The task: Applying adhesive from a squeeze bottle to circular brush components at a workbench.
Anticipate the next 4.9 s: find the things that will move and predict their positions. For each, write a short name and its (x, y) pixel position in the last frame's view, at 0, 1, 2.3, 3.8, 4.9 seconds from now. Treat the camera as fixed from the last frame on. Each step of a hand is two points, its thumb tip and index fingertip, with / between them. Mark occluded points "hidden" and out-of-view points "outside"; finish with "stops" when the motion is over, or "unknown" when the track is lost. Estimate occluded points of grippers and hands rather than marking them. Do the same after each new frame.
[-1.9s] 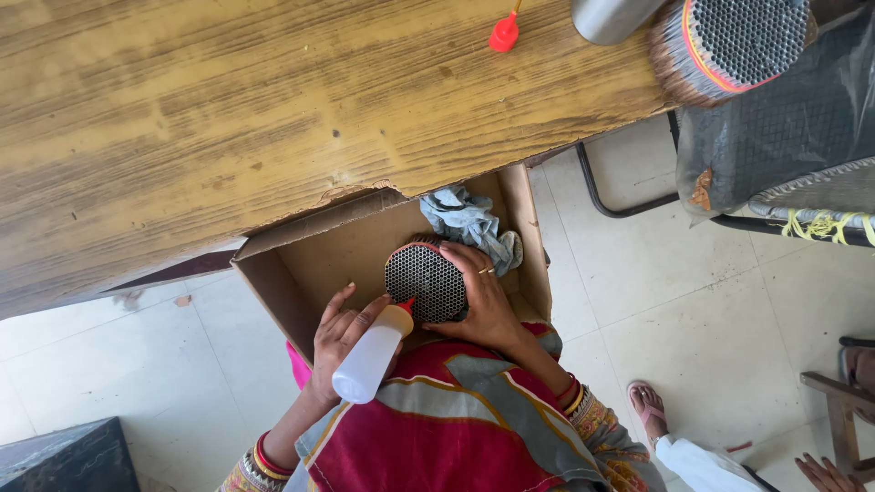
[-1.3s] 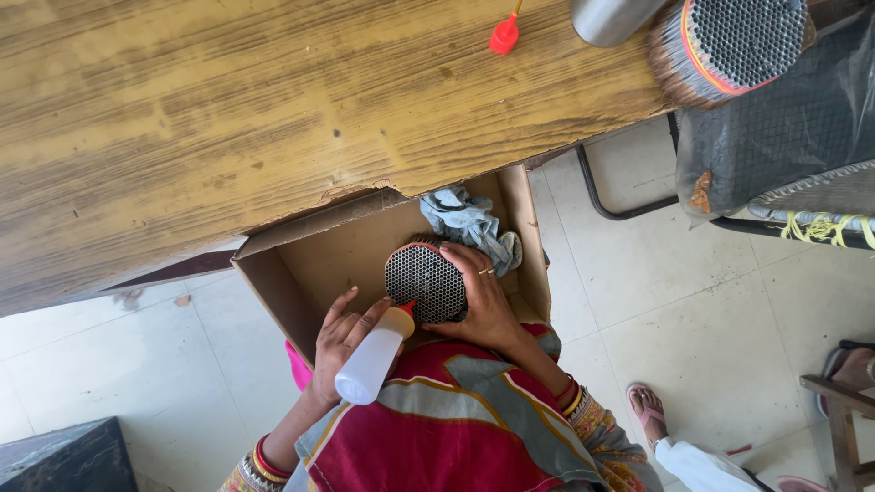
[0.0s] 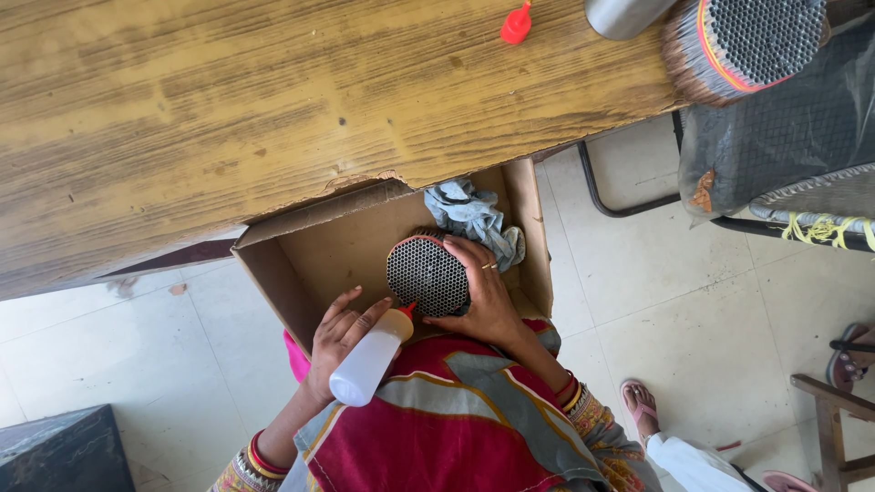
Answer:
translucent squeeze bottle with red nozzle: (370, 358) (371, 360) (384, 300) (383, 313) (381, 320)
left hand: (397, 340)/(389, 301) (397, 344)/(389, 306) (409, 280)/(402, 265) (408, 293)/(400, 280) (407, 302)/(400, 284)

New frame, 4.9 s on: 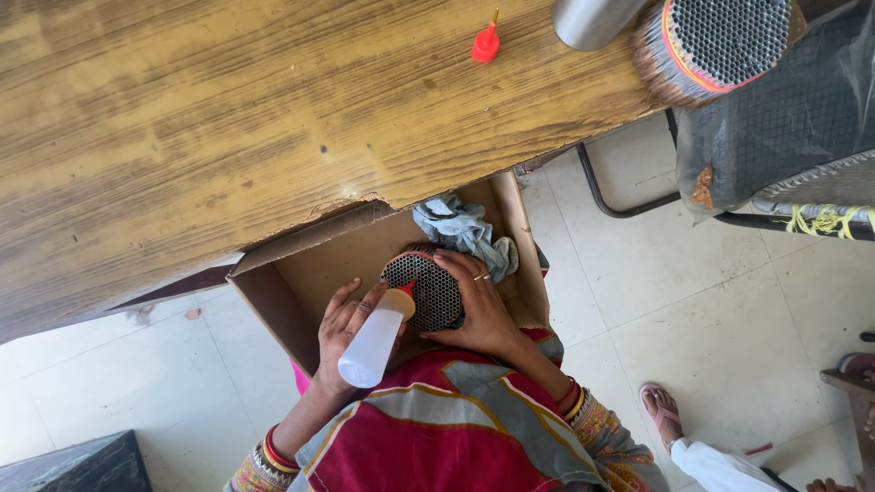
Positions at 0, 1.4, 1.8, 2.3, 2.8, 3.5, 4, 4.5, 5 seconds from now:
translucent squeeze bottle with red nozzle: (376, 339) (377, 351) (377, 355) (376, 359) (375, 361) (377, 363) (377, 365) stops
left hand: (401, 320)/(392, 303) (402, 330)/(388, 305) (402, 335)/(388, 307) (401, 339)/(387, 308) (401, 341)/(388, 319) (401, 344)/(387, 310) (400, 348)/(385, 309) (400, 350)/(387, 311) (400, 357)/(386, 313)

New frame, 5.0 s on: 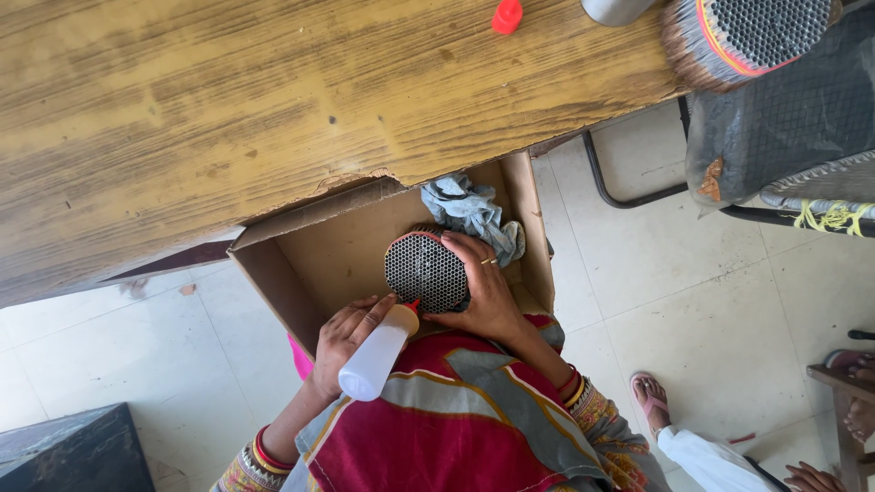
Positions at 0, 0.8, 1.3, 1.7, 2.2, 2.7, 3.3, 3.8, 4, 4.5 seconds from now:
translucent squeeze bottle with red nozzle: (379, 354) (375, 360) (375, 363) (369, 338) (382, 321) (385, 301) (398, 324) (402, 324) (392, 318) (401, 318)
left hand: (402, 340)/(390, 296) (401, 346)/(390, 301) (399, 349)/(390, 304) (401, 325)/(388, 281) (412, 309)/(401, 278) (412, 287)/(396, 251) (425, 313)/(415, 272) (428, 313)/(414, 269) (427, 313)/(414, 287) (434, 308)/(424, 283)

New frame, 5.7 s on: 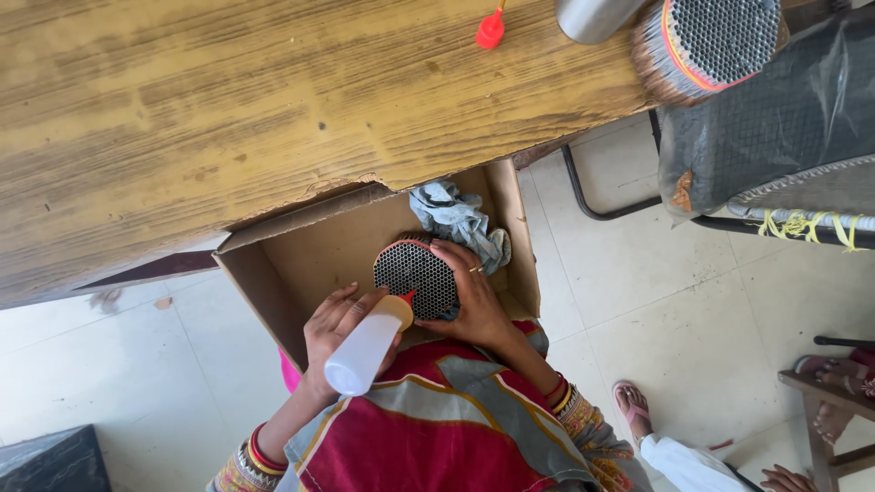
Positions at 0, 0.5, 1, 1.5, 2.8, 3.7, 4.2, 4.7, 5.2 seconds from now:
translucent squeeze bottle with red nozzle: (368, 346) (378, 345) (377, 340) (384, 348) (369, 342) (384, 362) (388, 357) (387, 363) (350, 309)
left hand: (396, 329)/(385, 297) (401, 325)/(388, 286) (401, 323)/(387, 286) (402, 328)/(395, 289) (395, 322)/(382, 295) (397, 344)/(397, 306) (400, 337)/(402, 302) (405, 339)/(407, 308) (377, 292)/(366, 276)

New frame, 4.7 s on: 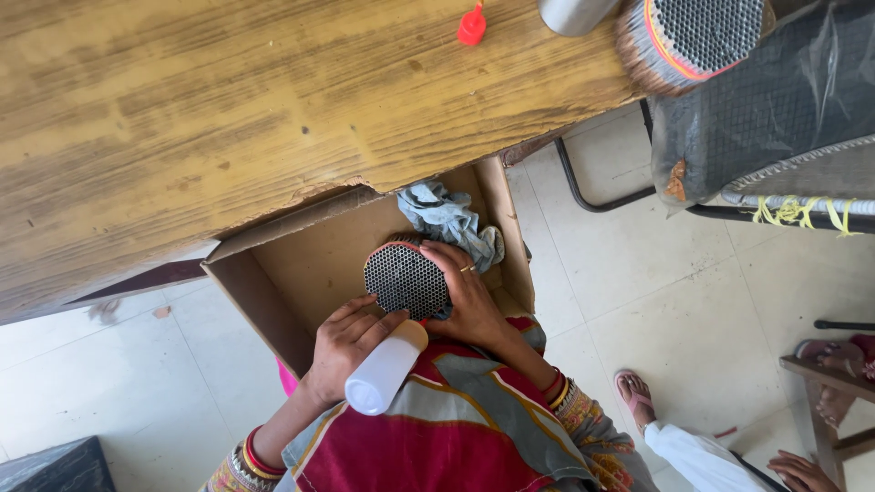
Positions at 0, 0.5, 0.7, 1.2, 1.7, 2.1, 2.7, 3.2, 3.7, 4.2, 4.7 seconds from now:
translucent squeeze bottle with red nozzle: (386, 368) (346, 315) (350, 314) (353, 313) (350, 317) (354, 315) (351, 328) (353, 330) stops
left hand: (402, 344)/(404, 313) (373, 297)/(362, 281) (378, 294)/(361, 264) (380, 294)/(367, 270) (378, 297)/(365, 278) (380, 294)/(364, 270) (379, 308)/(368, 290) (380, 311)/(369, 294) stops

